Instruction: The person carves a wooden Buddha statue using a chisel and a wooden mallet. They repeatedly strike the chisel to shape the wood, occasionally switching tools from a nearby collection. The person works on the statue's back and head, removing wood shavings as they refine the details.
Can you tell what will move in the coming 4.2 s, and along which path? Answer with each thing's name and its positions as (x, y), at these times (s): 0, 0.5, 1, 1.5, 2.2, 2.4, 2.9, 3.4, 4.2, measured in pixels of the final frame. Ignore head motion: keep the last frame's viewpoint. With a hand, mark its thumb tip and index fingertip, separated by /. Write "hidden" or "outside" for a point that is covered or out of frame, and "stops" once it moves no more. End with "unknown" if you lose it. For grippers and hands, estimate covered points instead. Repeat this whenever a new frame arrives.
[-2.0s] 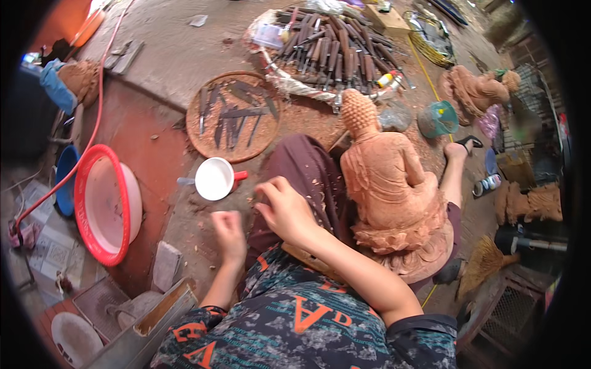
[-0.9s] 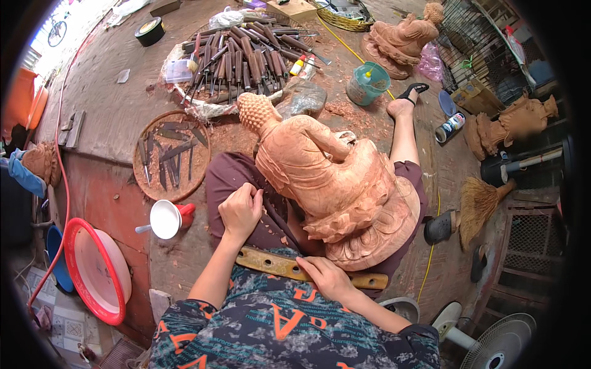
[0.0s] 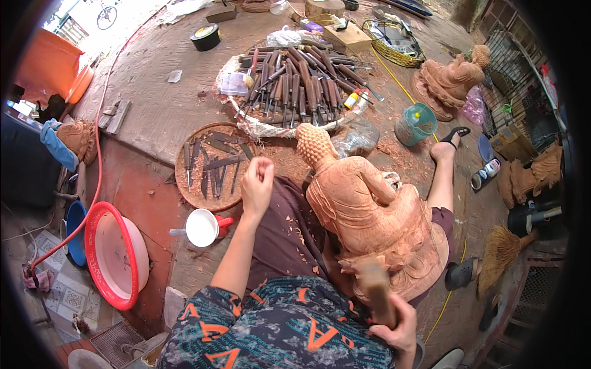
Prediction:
flat wooden mallet with holes: (380, 297) (420, 279) (420, 278) (417, 278) (413, 278) (403, 276) (374, 281) (418, 252) (357, 218)
wide-bladed chisel with dark wooden handle: hidden hidden hidden hidden hidden hidden hidden (246, 141) (258, 227)
left hand: (271, 165)/(269, 165) (237, 104)/(241, 102) (256, 104)/(258, 102) (257, 109)/(252, 103) (292, 123)/(290, 113) (288, 119)/(286, 109) (281, 108)/(283, 108) (238, 131)/(251, 117) (309, 230)/(296, 212)
right hand: (365, 329)/(377, 293) (395, 308)/(403, 280) (393, 309)/(401, 281) (388, 310)/(396, 282) (383, 309)/(392, 282) (373, 309)/(384, 282) (355, 296)/(377, 269) (397, 282)/(417, 244) (297, 234)/(296, 210)

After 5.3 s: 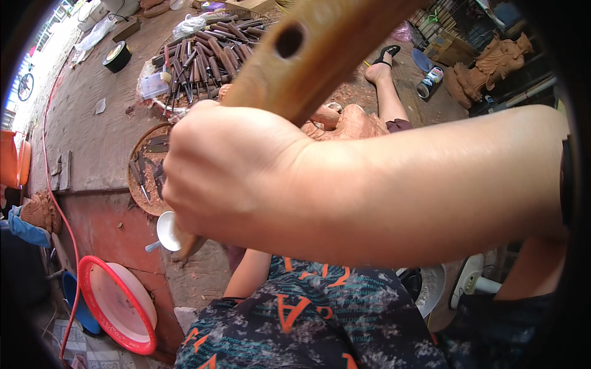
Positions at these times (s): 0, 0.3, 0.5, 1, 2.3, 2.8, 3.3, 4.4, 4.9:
flat wooden mallet with holes: (254, 106) (254, 95) (232, 71) (346, 139) (353, 263) (367, 251) (368, 254) (355, 153) (391, 125)
left hand: (283, 188)/(264, 177) (282, 187)/(263, 176) (275, 183)/(257, 174) (277, 179)/(261, 172) (301, 188)/(280, 182) (291, 182)/(271, 173) (296, 182)/(275, 172) (283, 172)/(282, 162) (295, 166)/(295, 156)
right hand: (226, 215)/(201, 192) (240, 217)/(214, 193) (242, 213)/(217, 188) (266, 206)/(245, 174) (356, 268)/(318, 267) (353, 257)/(302, 254) (355, 261)/(304, 255) (357, 162)/(323, 92) (352, 145)/(321, 127)

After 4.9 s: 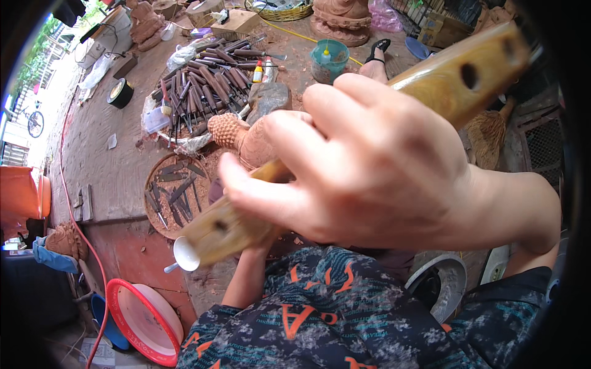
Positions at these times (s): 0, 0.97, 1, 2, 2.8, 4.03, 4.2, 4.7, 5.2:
flat wooden mallet with holes: (346, 143) (390, 127) (378, 137) (350, 157) (343, 157) (242, 151) (283, 137) (373, 294) (392, 274)
left hand: (283, 187)/(280, 178) (271, 194)/(264, 185) (271, 195)/(264, 186) (286, 181)/(277, 170) (291, 180)/(280, 167) (292, 204)/(275, 195) (296, 203)/(279, 195) (310, 210)/(290, 205) (311, 209)/(288, 199)
right hand: (307, 172)/(269, 161) (302, 179)/(274, 148) (312, 166)/(281, 140) (315, 178)/(266, 158) (328, 160)/(269, 140) (248, 200)/(196, 204) (253, 201)/(198, 205) (376, 280)/(328, 295) (401, 239)/(358, 280)

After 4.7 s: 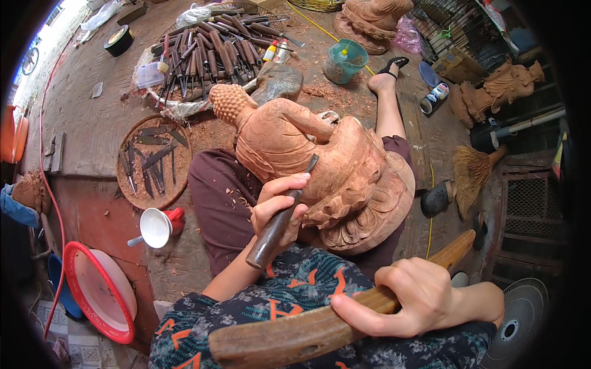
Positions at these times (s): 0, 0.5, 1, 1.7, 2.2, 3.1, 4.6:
flat wooden mallet with holes: (369, 307) (392, 290) (400, 264) (402, 258) (403, 241) (394, 266) (414, 218)
wide-bladed chisel with dark wooden handle: (284, 212) (284, 208) (293, 209) (297, 198) (298, 181) (294, 206) (298, 208)
left hand: (306, 208)/(288, 199) (309, 209)/(289, 193) (322, 207)/(300, 195) (326, 190)/(307, 179) (320, 162)/(313, 151) (317, 201)/(301, 187) (316, 217)/(306, 181)
right hand: (369, 292)/(328, 305) (401, 257)/(362, 293) (419, 235)/(368, 258) (419, 236)/(394, 245) (419, 240)/(419, 218) (389, 260)/(372, 260) (378, 251)/(397, 215)

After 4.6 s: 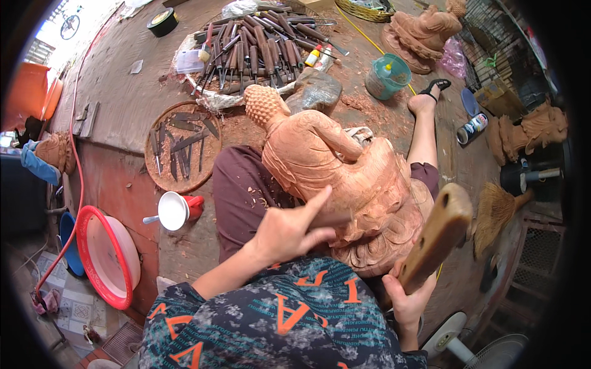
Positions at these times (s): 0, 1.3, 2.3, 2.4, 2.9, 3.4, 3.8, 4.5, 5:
flat wooden mallet with holes: (425, 254) (421, 235) (437, 234) (453, 226) (492, 178) (502, 166) (513, 170) (510, 166) (505, 164)
narrow-bladed chisel with dark wooden handle: hidden hidden (411, 175) (406, 165) (396, 146) (393, 145) (391, 148) stops
left hand: (329, 233)/(327, 195) (231, 53)/(229, 49) (452, 196)/(460, 160) (450, 175)/(449, 144) (440, 147)/(422, 109) (440, 146)/(419, 111) (437, 145)/(418, 109) (435, 148)/(417, 109) (433, 152)/(418, 115)
right hand: (382, 279)/(410, 247) (384, 268)/(402, 235) (422, 246)/(423, 235) (446, 235)/(448, 200) (492, 183)/(493, 132) (476, 180)/(491, 157) (483, 182)/(504, 146) (482, 186)/(503, 150) (479, 186)/(499, 154)

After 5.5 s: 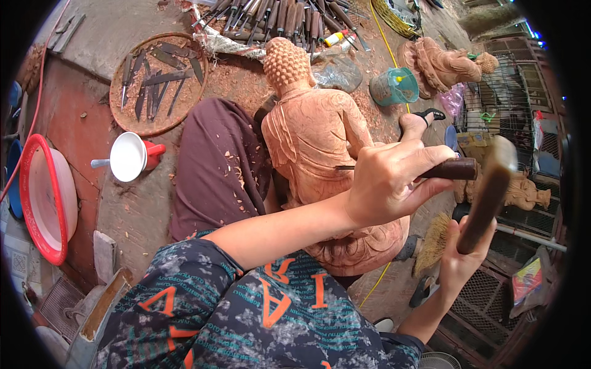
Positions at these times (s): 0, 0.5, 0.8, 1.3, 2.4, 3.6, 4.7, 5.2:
flat wooden mallet with holes: (480, 210) (468, 213) (465, 216) (481, 250) (463, 238) (472, 268) (463, 283) (463, 275)
narrow-bladed chisel with dark wooden handle: (409, 168) (407, 172) (404, 173) (401, 180) (398, 184) (394, 193) (390, 202) (385, 200)
left hand: (445, 186)/(449, 149) (439, 189)/(446, 156) (438, 192)/(445, 158) (437, 207)/(441, 171) (434, 217)/(430, 184) (424, 227)/(422, 193) (421, 245)/(414, 207) (412, 244)/(412, 205)
right hand: (459, 223)/(489, 203) (453, 229)/(478, 207) (450, 230)/(479, 210) (450, 237)/(474, 219) (440, 243)/(470, 224) (448, 255)/(476, 242) (440, 261)/(482, 250) (434, 259)/(468, 250)

